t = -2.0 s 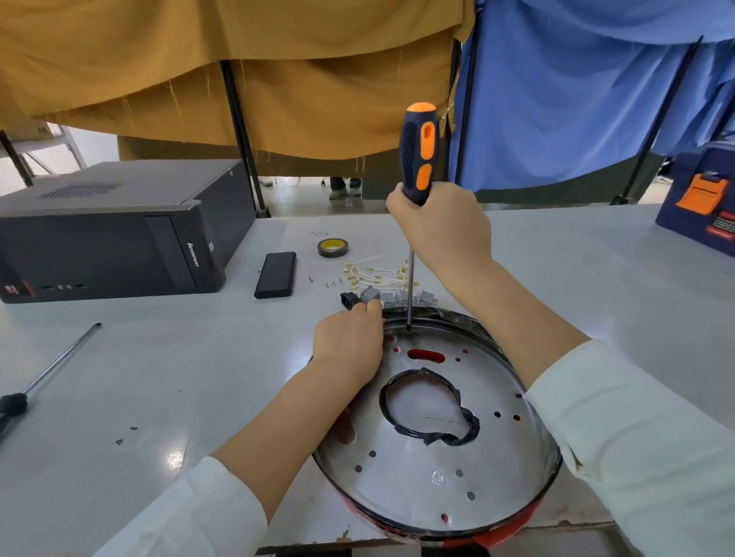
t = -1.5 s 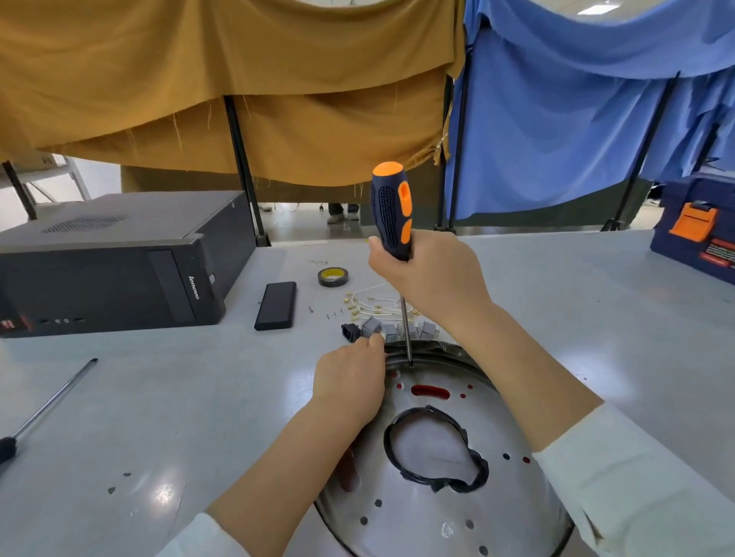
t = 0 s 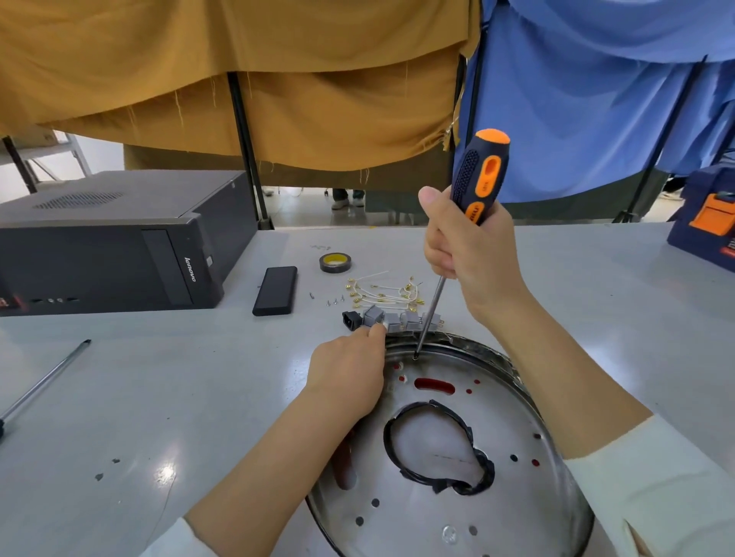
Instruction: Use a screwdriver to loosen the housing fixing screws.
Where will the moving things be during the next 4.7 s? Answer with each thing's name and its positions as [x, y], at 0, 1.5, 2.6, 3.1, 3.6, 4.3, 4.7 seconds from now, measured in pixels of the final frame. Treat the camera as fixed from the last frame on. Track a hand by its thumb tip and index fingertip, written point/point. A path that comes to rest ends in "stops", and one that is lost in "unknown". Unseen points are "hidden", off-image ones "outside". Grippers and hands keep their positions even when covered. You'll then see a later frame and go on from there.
navy and orange screwdriver: [464, 227] [430, 228] [429, 225] [428, 228] [445, 225] stops
right hand: [420, 195]/[447, 224] [392, 189]/[418, 212] [386, 192]/[410, 205] [386, 191]/[418, 201] [410, 187]/[430, 201] [395, 182]/[425, 194] [424, 180]/[445, 180]

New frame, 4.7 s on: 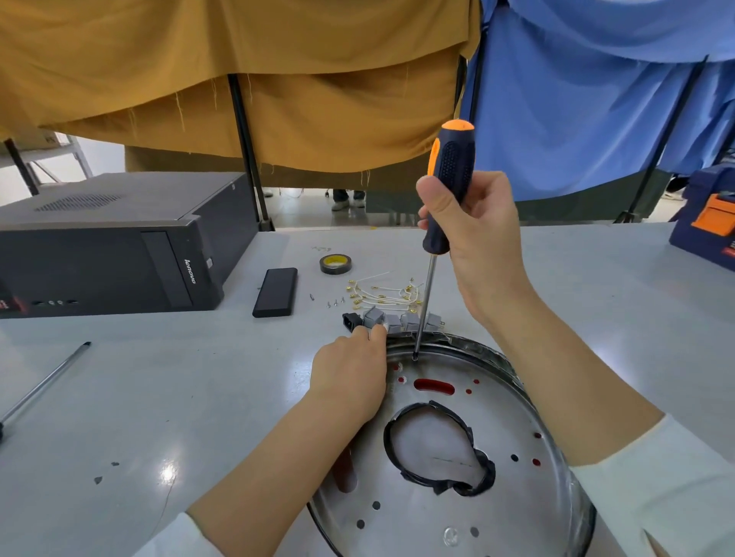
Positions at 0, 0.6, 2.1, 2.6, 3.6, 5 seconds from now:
navy and orange screwdriver: [440, 225] [436, 226] [443, 222] [445, 221] [437, 219] [453, 208]
small screw: [416, 357] [416, 355] [416, 356] [416, 356] [416, 355] [407, 345]
right hand: [424, 181]/[445, 181] [449, 191]/[422, 195] [432, 198]/[428, 204] [423, 212]/[438, 214] [444, 203]/[416, 211] [438, 195]/[432, 206]

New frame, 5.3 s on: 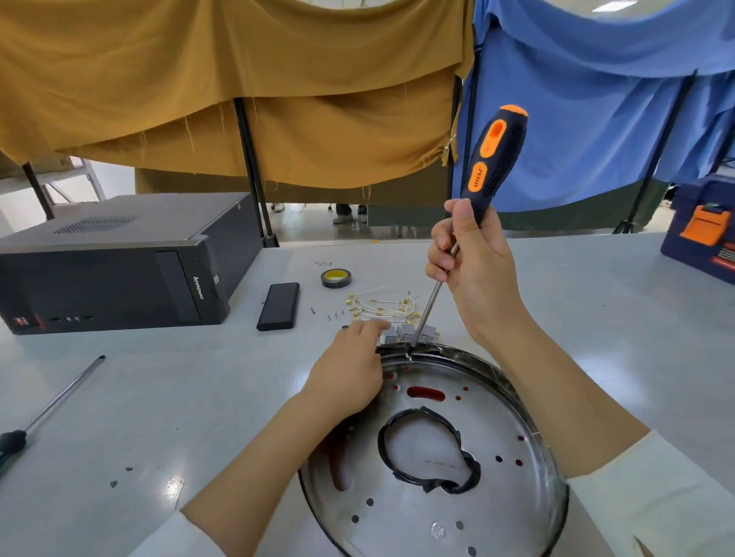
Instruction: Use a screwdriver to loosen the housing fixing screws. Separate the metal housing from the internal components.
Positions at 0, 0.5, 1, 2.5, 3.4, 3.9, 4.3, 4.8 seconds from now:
navy and orange screwdriver: [469, 221] [496, 211] [459, 265] [420, 354] [415, 353] [414, 354] [484, 324] [529, 345]
round metal housing plate: [434, 457] [415, 461] [415, 461] [415, 461] [415, 461] [415, 461] [399, 466] [411, 469]
small screw: [410, 350] [407, 354] [335, 333] [321, 319] stops
left hand: [372, 352]/[387, 319] [410, 361]/[411, 348] [335, 337]/[340, 336] [320, 318]/[317, 315] [318, 312]/[322, 285] [338, 300]/[338, 303] [368, 372]/[368, 361] [352, 370]/[364, 359]
right hand: [457, 201]/[444, 209] [485, 194]/[467, 201] [434, 275]/[419, 265] [400, 372]/[404, 356] [395, 373]/[398, 357] [398, 371]/[399, 357] [468, 332]/[475, 323] [528, 355]/[536, 358]

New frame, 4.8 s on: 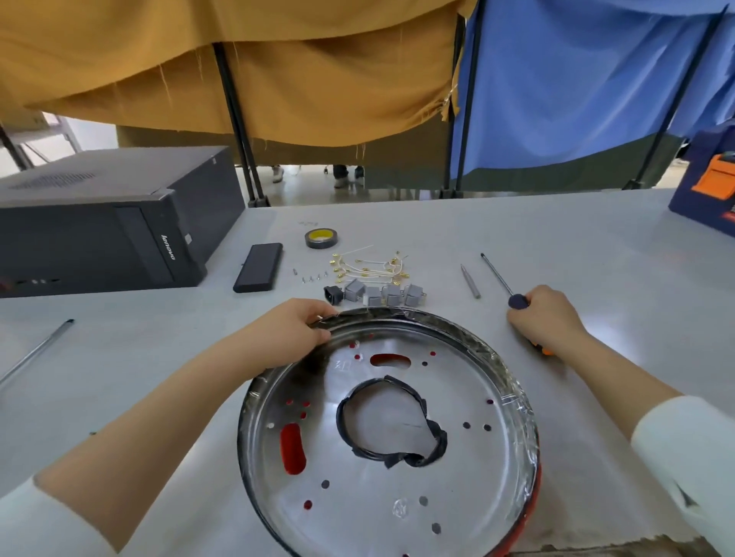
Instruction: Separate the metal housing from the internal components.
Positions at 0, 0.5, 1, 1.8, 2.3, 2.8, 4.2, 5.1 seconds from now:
navy and orange screwdriver: [520, 304] [515, 319] [515, 319] [515, 319] [515, 319] [515, 319] [556, 297] [505, 276]
round metal housing plate: [388, 432] [386, 441] [415, 362] [462, 355] [467, 379] [464, 393] [460, 356] [464, 356]
red plastic base ring: [526, 511] [467, 470] [416, 434] [250, 405] [246, 402] [247, 388] [265, 355] [265, 353]
left hand: [329, 332]/[343, 321] [334, 308]/[339, 311] [298, 358]/[311, 348] [216, 331]/[249, 321] [331, 349]/[327, 324] [361, 377]/[361, 373] [373, 338]/[345, 294] [373, 338]/[349, 290]
right hand: [520, 315]/[528, 318] [443, 341]/[458, 347] [495, 329]/[511, 356] [545, 330]/[558, 357] [544, 342]/[551, 357] [402, 481]/[397, 410] [564, 303]/[564, 292] [504, 279]/[528, 291]

